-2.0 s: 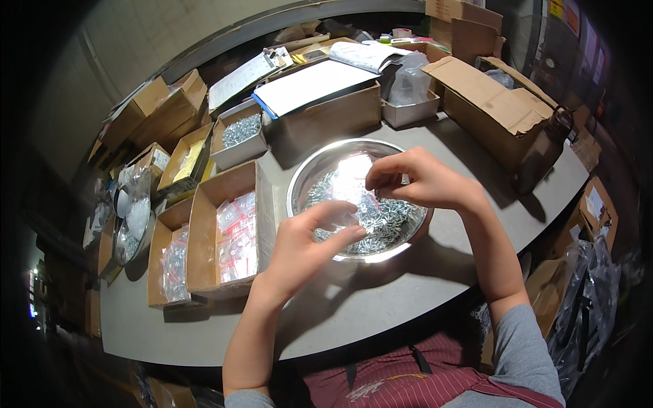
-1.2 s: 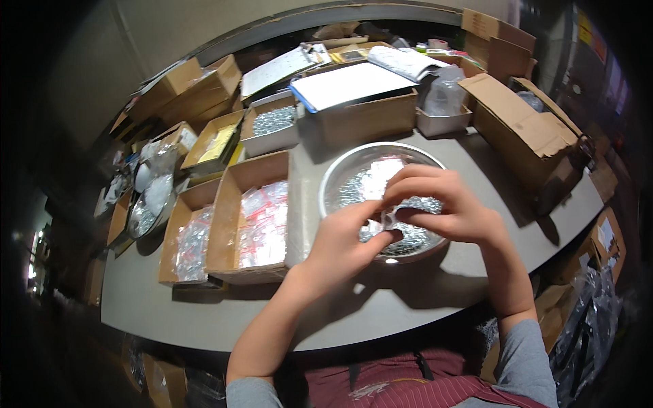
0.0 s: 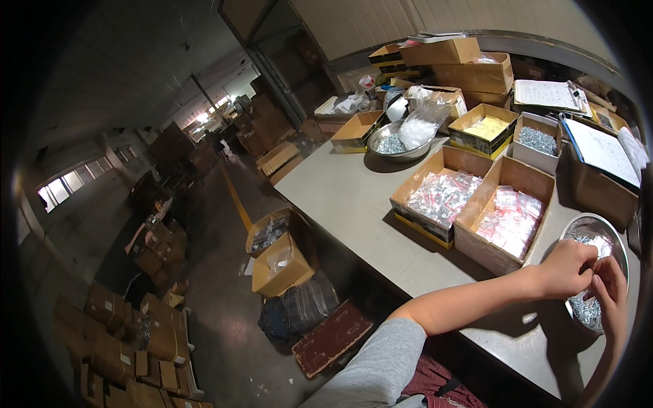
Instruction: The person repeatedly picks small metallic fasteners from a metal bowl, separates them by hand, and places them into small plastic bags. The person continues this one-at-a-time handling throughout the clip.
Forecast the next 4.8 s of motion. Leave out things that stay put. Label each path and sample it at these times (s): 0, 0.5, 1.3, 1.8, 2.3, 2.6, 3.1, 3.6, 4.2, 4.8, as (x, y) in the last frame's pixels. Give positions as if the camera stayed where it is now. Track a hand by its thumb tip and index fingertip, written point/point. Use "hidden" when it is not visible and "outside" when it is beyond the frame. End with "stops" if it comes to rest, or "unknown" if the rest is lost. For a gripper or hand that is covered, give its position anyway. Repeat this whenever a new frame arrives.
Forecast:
small clear zip bag: hidden hidden hidden hidden hidden (582, 275) (598, 266) (594, 264) (589, 272) (587, 271)
left hand: (588, 272)/(585, 268) (591, 269)/(587, 265) (590, 265)/(591, 273) (586, 261)/(587, 265) (566, 216)/(573, 213) (583, 278)/(584, 263) (594, 251)/(588, 247) (590, 259)/(587, 249) (589, 272)/(581, 266) (584, 278)/(575, 277)
right hand: (594, 279)/(595, 267) (603, 280)/(603, 272) (601, 265)/(596, 268) (601, 261)/(593, 265) (588, 289)/(590, 283) (587, 284)/(588, 271) (608, 269)/(611, 265) (602, 265)/(601, 264) (586, 279)/(587, 286) (587, 283)/(589, 286)

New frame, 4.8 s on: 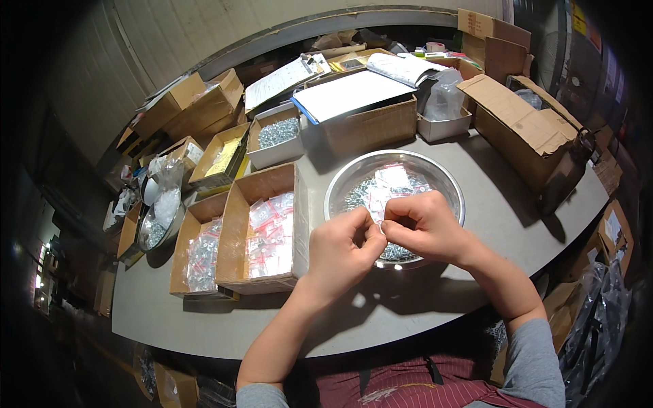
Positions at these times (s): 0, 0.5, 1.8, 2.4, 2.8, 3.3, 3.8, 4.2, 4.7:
small clear zip bag: (379, 217) (381, 223) (381, 212) (379, 216) (390, 225) (393, 227) (395, 226) (388, 221) (387, 212)
pinch of small metal screws: hidden hidden hidden (400, 249) (400, 208) (397, 211) (394, 202) hidden hidden
left hand: (379, 227)/(369, 233) (382, 223)/(379, 232) (381, 227)/(375, 199) (380, 227)/(369, 208) (396, 238)/(383, 216) (400, 241)/(389, 214) (402, 241)/(390, 218) (388, 232)/(379, 210) (375, 231)/(371, 205)
right hand: (388, 228)/(395, 224) (386, 227)/(393, 233) (382, 206)/(392, 222) (405, 254)/(407, 245) (403, 214)/(393, 212) (402, 218)/(387, 210) (403, 210)/(389, 202) (401, 224)/(392, 212) (403, 205)/(400, 204)

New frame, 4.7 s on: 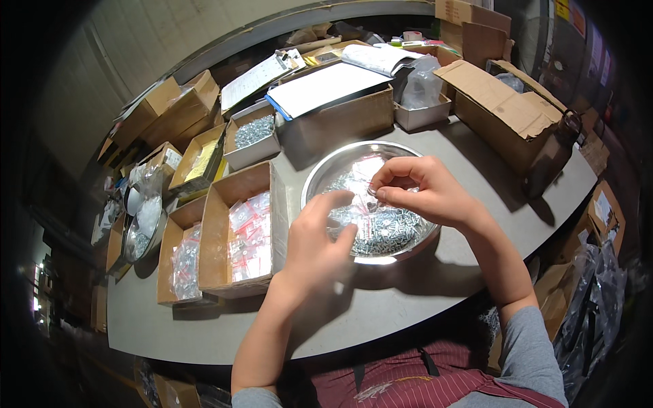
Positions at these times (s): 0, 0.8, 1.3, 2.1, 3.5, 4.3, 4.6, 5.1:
small clear zip bag: (365, 206) (363, 237) (207, 192) hidden hidden hidden hidden hidden
left hand: (354, 226)/(349, 199) (357, 224)/(352, 227) (231, 183)/(233, 169) (358, 208)/(356, 204) (360, 218)/(353, 196) (356, 219)/(348, 202) (361, 224)/(352, 204) (380, 236)/(371, 215)
right hand: (380, 197)/(378, 197) (365, 225)/(366, 225) (385, 210)/(385, 200) (377, 213)/(369, 206) (364, 205)/(377, 212) (384, 237)/(378, 231) (385, 211)/(378, 212) (384, 214)/(369, 211)

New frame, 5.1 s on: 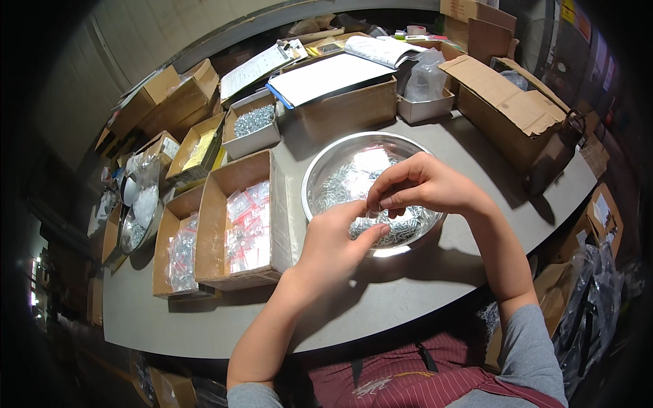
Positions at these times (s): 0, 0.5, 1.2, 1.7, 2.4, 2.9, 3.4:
small clear zip bag: (373, 217) (376, 215) (367, 201) (370, 198) (371, 202) (364, 226) (299, 191)
left hand: (381, 228)/(372, 207) (385, 229)/(378, 206) (371, 219)/(363, 189) (369, 213)/(361, 187) (363, 211)/(362, 198) (357, 214)/(355, 220) (273, 177)/(280, 187)
right hand: (386, 206)/(370, 202) (387, 207)/(368, 189) (373, 193)/(376, 194) (375, 184)/(375, 185) (381, 203)/(372, 192) (364, 217)/(365, 212) (390, 193)/(390, 196)

